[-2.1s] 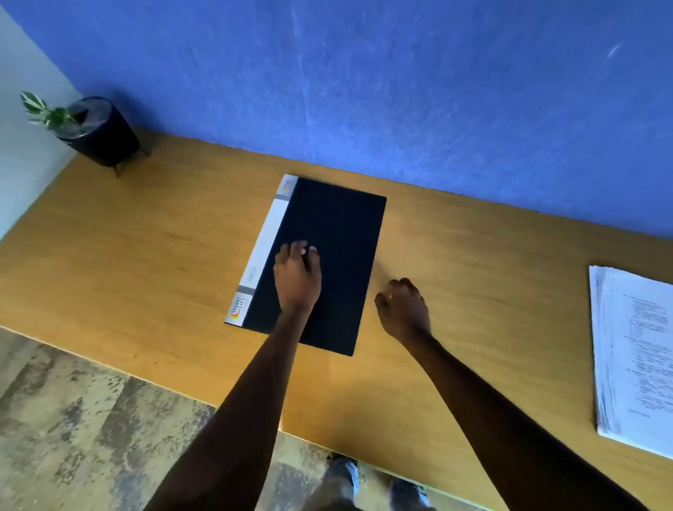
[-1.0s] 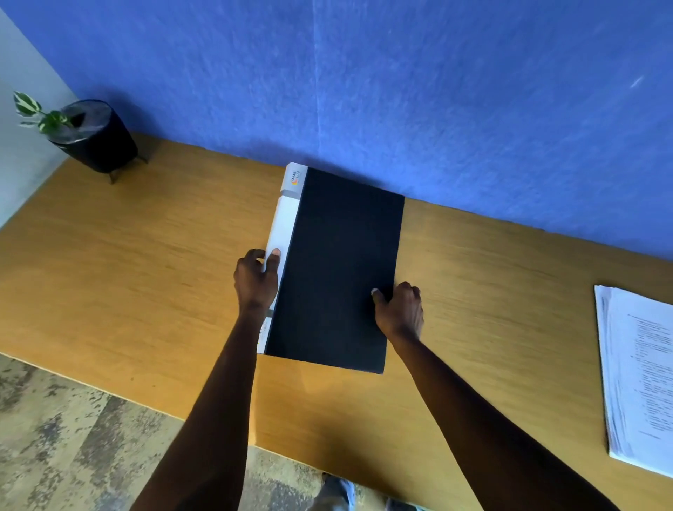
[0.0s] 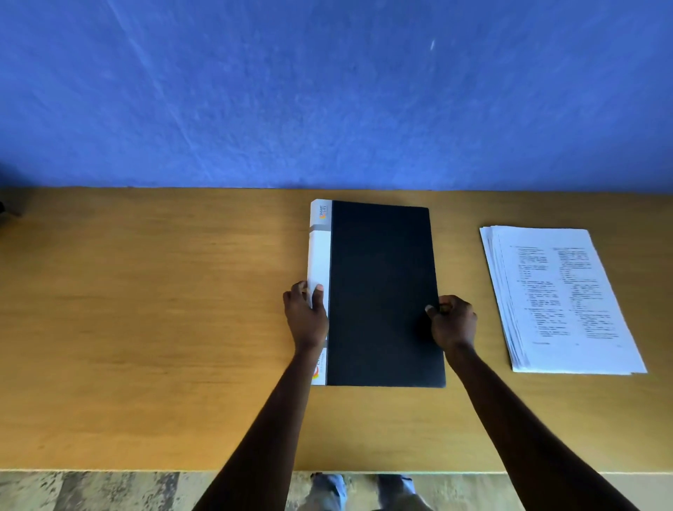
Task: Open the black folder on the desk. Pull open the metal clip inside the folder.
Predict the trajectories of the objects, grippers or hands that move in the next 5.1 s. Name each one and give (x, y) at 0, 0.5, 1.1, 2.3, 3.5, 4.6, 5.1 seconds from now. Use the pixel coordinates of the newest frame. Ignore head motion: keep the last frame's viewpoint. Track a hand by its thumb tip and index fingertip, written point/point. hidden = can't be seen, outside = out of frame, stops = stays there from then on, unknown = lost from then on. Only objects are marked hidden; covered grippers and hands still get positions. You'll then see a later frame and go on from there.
black folder: (375, 292) (383, 299) (390, 298) (299, 300) (312, 298) stops
left hand: (319, 288)/(310, 285) (326, 293)/(320, 296) (321, 287)/(315, 292) (178, 278)/(171, 267) (315, 306)/(315, 316) (328, 296)/(312, 310) (322, 250)/(321, 254)
right hand: (430, 307)/(437, 302) (436, 310)/(441, 309) (453, 276)/(449, 296) (392, 330)/(407, 298) (369, 296)/(387, 274) stops

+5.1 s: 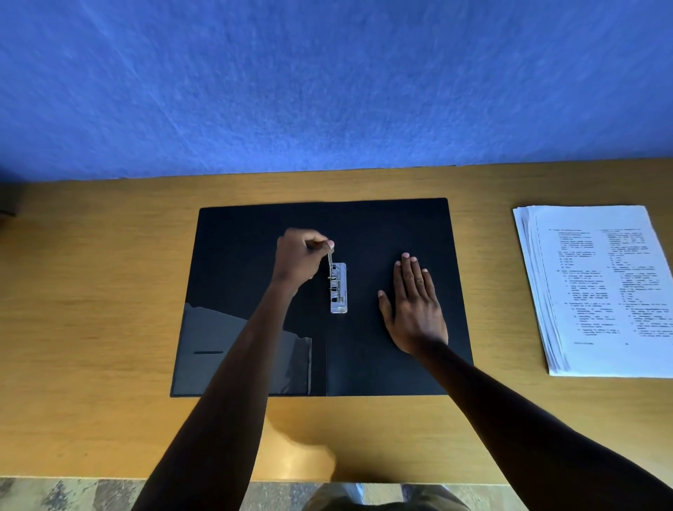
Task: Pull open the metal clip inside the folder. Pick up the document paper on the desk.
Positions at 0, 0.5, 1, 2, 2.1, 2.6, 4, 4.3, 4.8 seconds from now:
stack of printed papers: (604, 288) (604, 288) (604, 288) (599, 292) (597, 292) (595, 290) (612, 278) (642, 244) (668, 220)
left hand: (330, 244)/(329, 248) (334, 240)/(333, 244) (357, 248)/(353, 266) (540, 306)/(545, 283) (550, 307)/(548, 287) (569, 302)/(557, 287) (555, 267)/(536, 266) (604, 216)/(591, 218) (622, 208)/(623, 203)
right hand: (385, 292)/(406, 265) (385, 292)/(406, 264) (394, 286)/(410, 258) (648, 276)/(666, 285) (642, 275)/(663, 284) (631, 273)/(654, 284) (661, 277)/(647, 266) outside outside

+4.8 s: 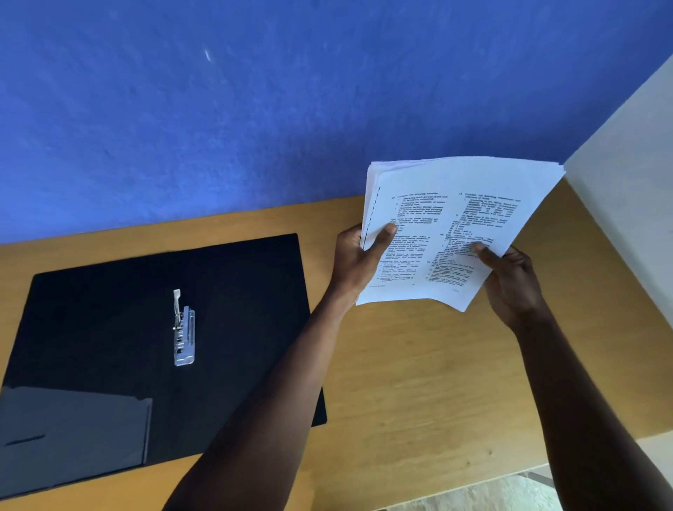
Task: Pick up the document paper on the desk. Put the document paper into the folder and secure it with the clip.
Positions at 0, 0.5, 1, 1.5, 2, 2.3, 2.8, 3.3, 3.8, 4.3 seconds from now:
stack of printed papers: (440, 234) (442, 237) (440, 236) (444, 231) (439, 236) (408, 231) (303, 303) (260, 331) (248, 331) (254, 328)
left hand: (392, 229)/(395, 224) (389, 243)/(387, 238) (386, 235)/(373, 254) (382, 234)/(377, 244) (376, 238)/(371, 250) (348, 232)/(349, 239) (238, 306)/(237, 301) (192, 360)/(199, 355) (163, 381)/(161, 385) (172, 368)/(181, 368)
right hand: (473, 247)/(466, 231) (472, 262)/(466, 246) (465, 259)/(460, 243) (471, 255)/(466, 239) (463, 258)/(459, 244) (440, 250)/(435, 238) (326, 300)/(328, 292) (288, 325)/(289, 319) (279, 325)/(279, 322) (277, 322)/(280, 316)

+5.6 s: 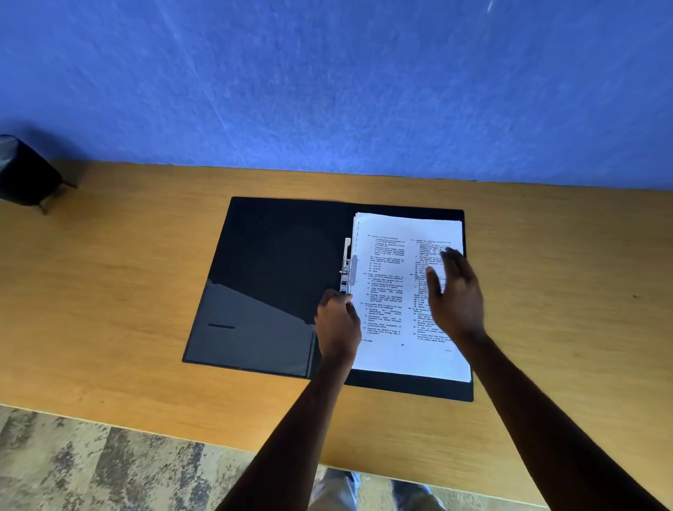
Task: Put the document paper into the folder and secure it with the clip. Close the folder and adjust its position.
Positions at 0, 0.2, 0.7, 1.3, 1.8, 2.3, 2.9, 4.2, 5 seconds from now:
black folder: (329, 292) (329, 292) (329, 292) (329, 292) (329, 292) (329, 292) (329, 292) (306, 293) (409, 297)
left hand: (344, 302)/(350, 297) (345, 301)/(349, 293) (335, 293)/(344, 293) (347, 236)/(350, 253) (348, 289)/(338, 285) (346, 297)/(326, 295) (262, 287)/(251, 291) (170, 251)/(208, 254) (357, 305)/(360, 301)
right hand: (435, 270)/(447, 257) (398, 279)/(413, 259) (390, 284)/(406, 260) (391, 284)/(408, 259) (390, 283)/(408, 259) (390, 284)/(408, 259) (390, 285)/(407, 259) (384, 278)/(401, 260) (480, 275)/(465, 272)

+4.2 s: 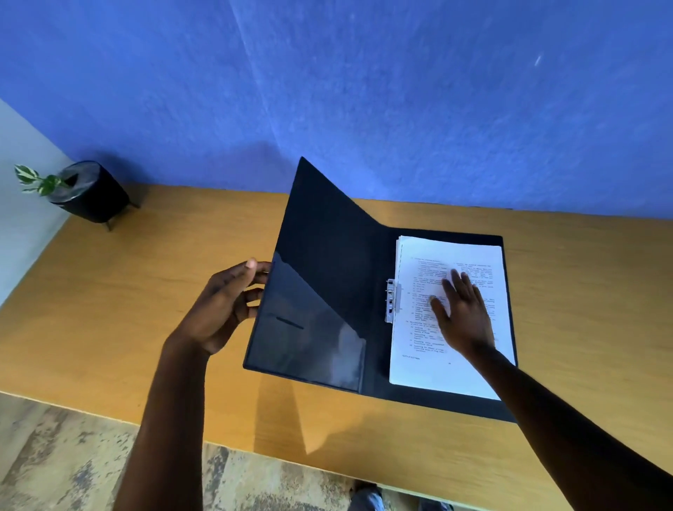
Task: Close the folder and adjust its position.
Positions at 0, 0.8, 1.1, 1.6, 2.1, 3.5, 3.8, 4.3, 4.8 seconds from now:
black folder: (376, 303) (461, 316) (456, 318) (456, 321) (461, 316) (403, 276) (333, 278) (281, 281) (280, 279)
left hand: (260, 260)/(281, 267) (410, 321)/(412, 317) (401, 314)/(384, 311) (409, 306)/(396, 314) (410, 309)/(408, 301) (336, 268)/(332, 254) (274, 271)/(271, 261) (232, 274)/(229, 273) (232, 272)/(226, 271)
right hand: (432, 297)/(445, 281) (536, 294)/(518, 292) (520, 328)/(520, 323) (510, 338)/(522, 321) (519, 316)/(523, 314) (465, 274)/(474, 256) (393, 273)/(392, 255) (334, 275)/(340, 258) (330, 277)/(338, 267)

